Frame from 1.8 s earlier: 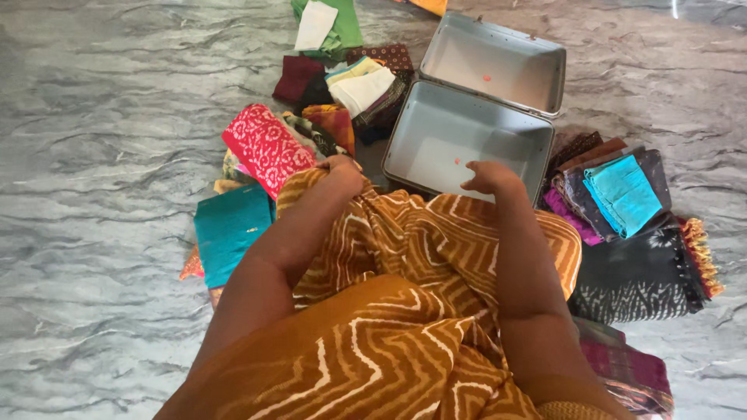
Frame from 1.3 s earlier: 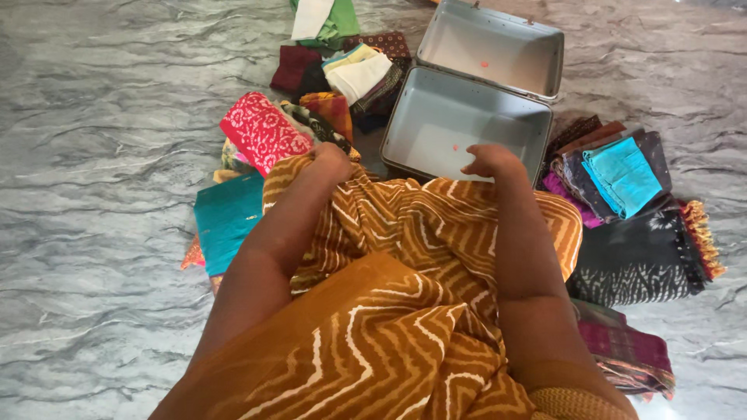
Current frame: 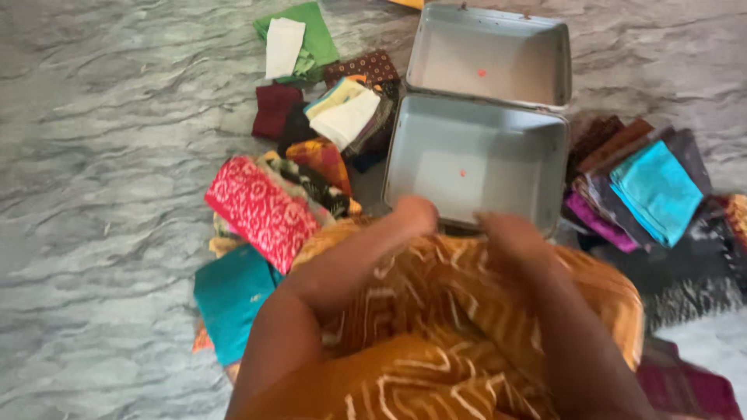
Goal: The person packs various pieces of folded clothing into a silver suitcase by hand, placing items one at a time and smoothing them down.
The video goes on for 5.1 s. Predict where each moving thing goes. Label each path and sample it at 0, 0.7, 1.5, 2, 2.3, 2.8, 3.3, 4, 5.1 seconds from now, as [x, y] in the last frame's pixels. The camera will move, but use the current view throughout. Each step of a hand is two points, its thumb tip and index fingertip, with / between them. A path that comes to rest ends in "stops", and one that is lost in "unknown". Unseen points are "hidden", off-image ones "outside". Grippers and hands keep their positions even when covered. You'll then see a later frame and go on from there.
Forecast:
left hand: [431, 226]/[425, 222] [423, 217]/[417, 209] [386, 257]/[384, 254] [413, 249]/[410, 234] [440, 220]/[433, 208] [460, 199]/[451, 189] [457, 198]/[456, 191] [470, 196]/[468, 188] [491, 201]/[478, 198]
right hand: [483, 241]/[476, 214] [489, 265]/[490, 241] [468, 234]/[475, 215] [457, 251]/[461, 233] [451, 264]/[451, 250] [432, 254]/[430, 235] [445, 259]/[454, 240] [435, 236]/[440, 212] [440, 238]/[446, 227]

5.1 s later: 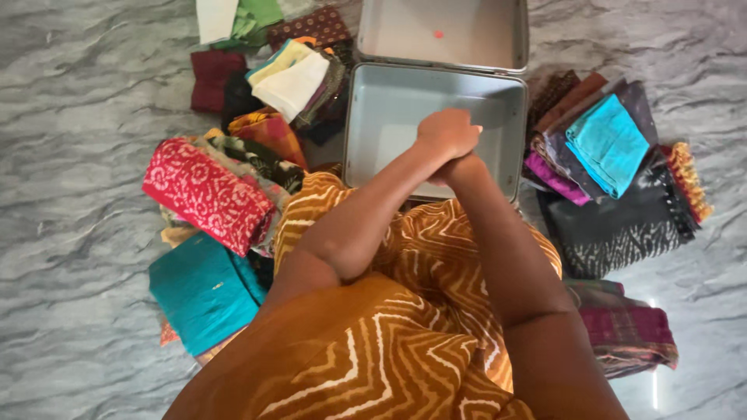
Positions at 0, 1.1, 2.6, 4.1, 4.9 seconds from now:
white and cream folded cloths with teal trim: [288, 79] [288, 79] [297, 67] [407, 84] [397, 108]
left hand: [478, 129]/[465, 130] [417, 154]/[420, 150] [326, 102]/[311, 94] [406, 113]/[409, 108] [347, 117]/[331, 88]
right hand: [428, 176]/[434, 165] [433, 195]/[424, 165] [473, 190]/[453, 155] [471, 191]/[453, 156] [467, 184]/[447, 153]

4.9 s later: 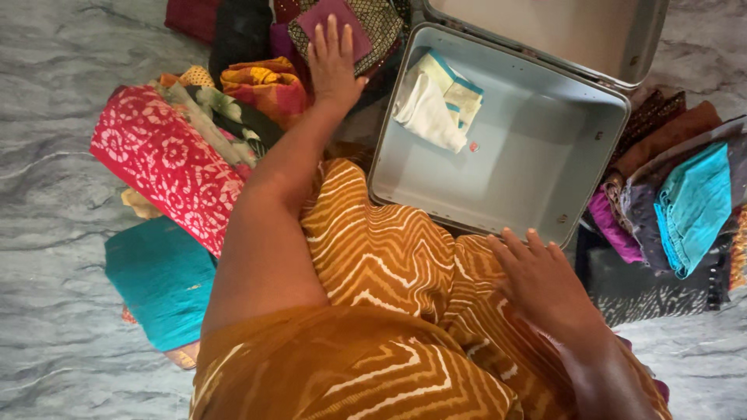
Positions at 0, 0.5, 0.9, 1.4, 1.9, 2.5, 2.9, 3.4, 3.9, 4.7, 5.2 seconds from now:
pink and black-gold patterned folded cloths: [340, 30] [332, 20] [477, 71] [436, 145] stops
maroon sequined blouse: [388, 56] [388, 56] [388, 56] [388, 56] [388, 56] [388, 56] [348, 33] [352, 32] [343, 27] [341, 13] [453, 54]
left hand: [362, 76]/[350, 26] [349, 33]/[324, 8] [444, 106]/[456, 78] [409, 168]/[427, 148] [421, 164]/[427, 149] [361, 74]/[336, 24] [331, 47]/[325, 20] [339, 58]/[331, 14] [332, 56]/[332, 23] [323, 13]/outside [431, 75]/[444, 51]
right hand: [502, 293]/[492, 235] [502, 286]/[491, 233] [501, 289]/[491, 228] [498, 280]/[493, 228] [496, 270]/[492, 221] [501, 267]/[494, 222] [500, 265]/[494, 223] [501, 272]/[495, 224] [505, 273]/[500, 229] stops

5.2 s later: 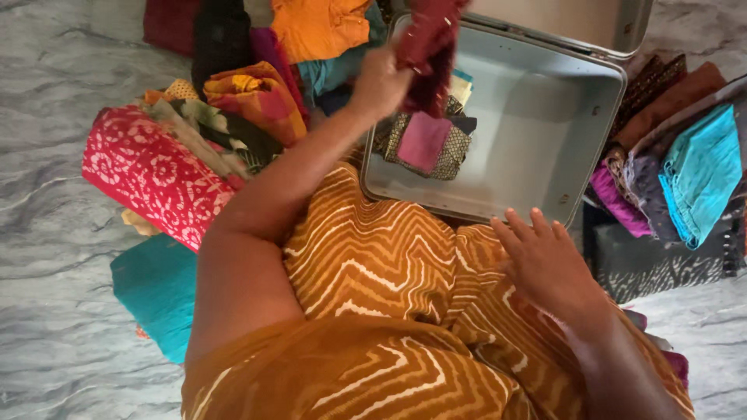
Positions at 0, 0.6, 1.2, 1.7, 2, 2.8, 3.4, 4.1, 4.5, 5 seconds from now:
maroon sequined blouse: [430, 49] [421, 145] [433, 130] [462, 61] [426, 90] [391, 75] stops
bright orange blouse: [319, 26] [319, 26] [319, 26] [319, 26] [319, 26] [319, 26] [281, 9] [424, 137] [418, 154] [423, 156]
left hand: [411, 67]/[422, 41] [401, 180]/[408, 163] [422, 147]/[430, 137] [437, 93]/[459, 64] [413, 111]/[424, 95] [348, 59]/[347, 31] [314, 38]/[295, 16] [419, 180]/[444, 174] [411, 190]/[425, 188] [403, 180]/[422, 162]

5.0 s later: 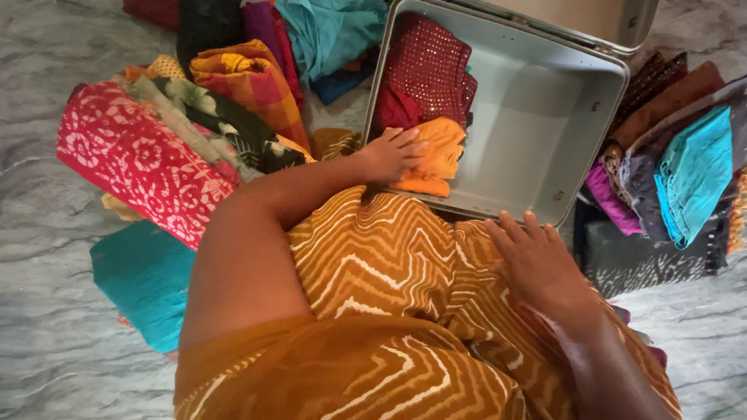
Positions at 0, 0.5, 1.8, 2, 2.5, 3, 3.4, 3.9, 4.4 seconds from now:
light teal blouse: [330, 31] [330, 31] [330, 31] [337, 23] [332, 26] [422, 55] [401, 53] [351, 55] [351, 55]
rust-red blouse with green trim: hidden hidden hidden hidden [318, 18] [318, 18] [318, 18] [318, 18] [284, 23]
left hand: [401, 179]/[421, 161] [396, 106]/[399, 100] [337, 67]/[337, 21] [335, 52]/[337, 21] [329, 10]/[334, 12] [417, 95]/[427, 67] [431, 107]/[439, 72] [355, 108]/[352, 73] [358, 63]/[335, 23]

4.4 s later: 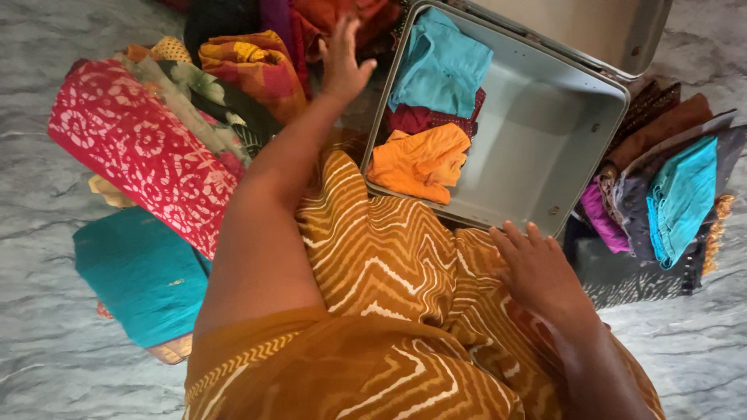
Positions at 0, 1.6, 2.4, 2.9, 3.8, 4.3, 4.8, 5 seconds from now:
rust-red blouse with green trim: [345, 20] [484, 16] [596, 154] [521, 128] [563, 165] [480, 149] [471, 147] [466, 165]
left hand: [372, 60]/[354, 18] [502, 28]/[481, 9] [585, 123]/[574, 96] unknown
right hand: [501, 274]/[495, 229] [499, 280]/[494, 226] [567, 211]/[570, 210] [581, 212]/[572, 199] [614, 232]/[580, 183] [611, 223]/[591, 182] [595, 220]/[579, 188] [577, 218]/[567, 190]

